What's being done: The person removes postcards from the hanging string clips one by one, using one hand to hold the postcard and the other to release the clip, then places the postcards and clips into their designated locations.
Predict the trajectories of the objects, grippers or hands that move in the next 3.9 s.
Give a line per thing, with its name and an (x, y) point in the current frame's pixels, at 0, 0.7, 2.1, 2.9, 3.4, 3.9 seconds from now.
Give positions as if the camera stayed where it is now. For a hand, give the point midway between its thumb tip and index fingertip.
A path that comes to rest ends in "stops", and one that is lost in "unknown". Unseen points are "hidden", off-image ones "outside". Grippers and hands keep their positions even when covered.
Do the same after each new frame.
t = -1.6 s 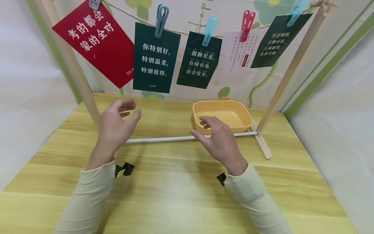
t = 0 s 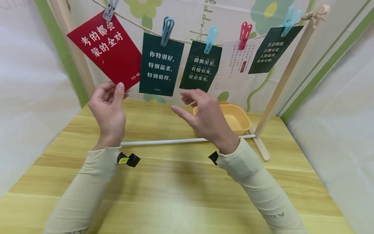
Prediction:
right hand: (175, 102) (159, 79) (127, 34) outside unknown

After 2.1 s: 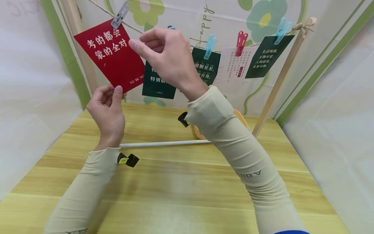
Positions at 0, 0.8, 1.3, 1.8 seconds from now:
right hand: (134, 40) (128, 7) unknown

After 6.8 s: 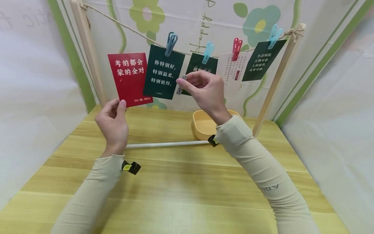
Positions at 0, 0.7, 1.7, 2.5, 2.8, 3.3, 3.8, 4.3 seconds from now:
red postcard: (131, 79) (139, 85) (145, 93) (145, 100) (145, 103) (146, 108) (145, 112) (146, 116)
gray clip: (182, 85) (192, 95) (202, 105) (206, 112) (207, 114) (207, 117) (208, 119) (209, 121)
left hand: (121, 97) (128, 101) (134, 106) (134, 112) (134, 114) (134, 119) (134, 123) (135, 126)
right hand: (182, 79) (191, 91) (201, 101) (204, 109) (205, 111) (205, 114) (206, 116) (206, 119)

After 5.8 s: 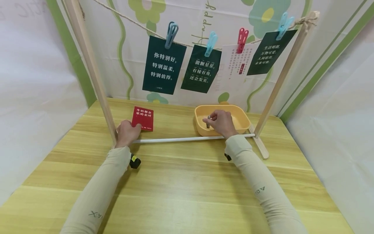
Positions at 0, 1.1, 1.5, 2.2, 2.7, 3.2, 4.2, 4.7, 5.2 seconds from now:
left hand: (136, 128) (139, 120) (142, 116) (144, 112) (145, 110) (146, 107) (141, 89) stops
right hand: (207, 120) (203, 115) (201, 114) (201, 112) (201, 112) (202, 112) (198, 110) (195, 106) (192, 102)

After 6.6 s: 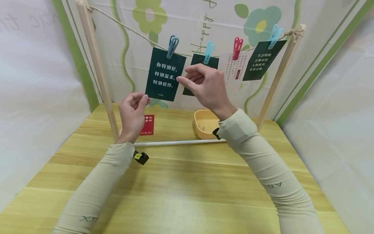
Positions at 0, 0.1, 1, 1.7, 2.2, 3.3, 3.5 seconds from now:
right hand: (181, 75) (181, 73) (179, 51) (178, 36) (175, 36) (170, 38) (170, 38)

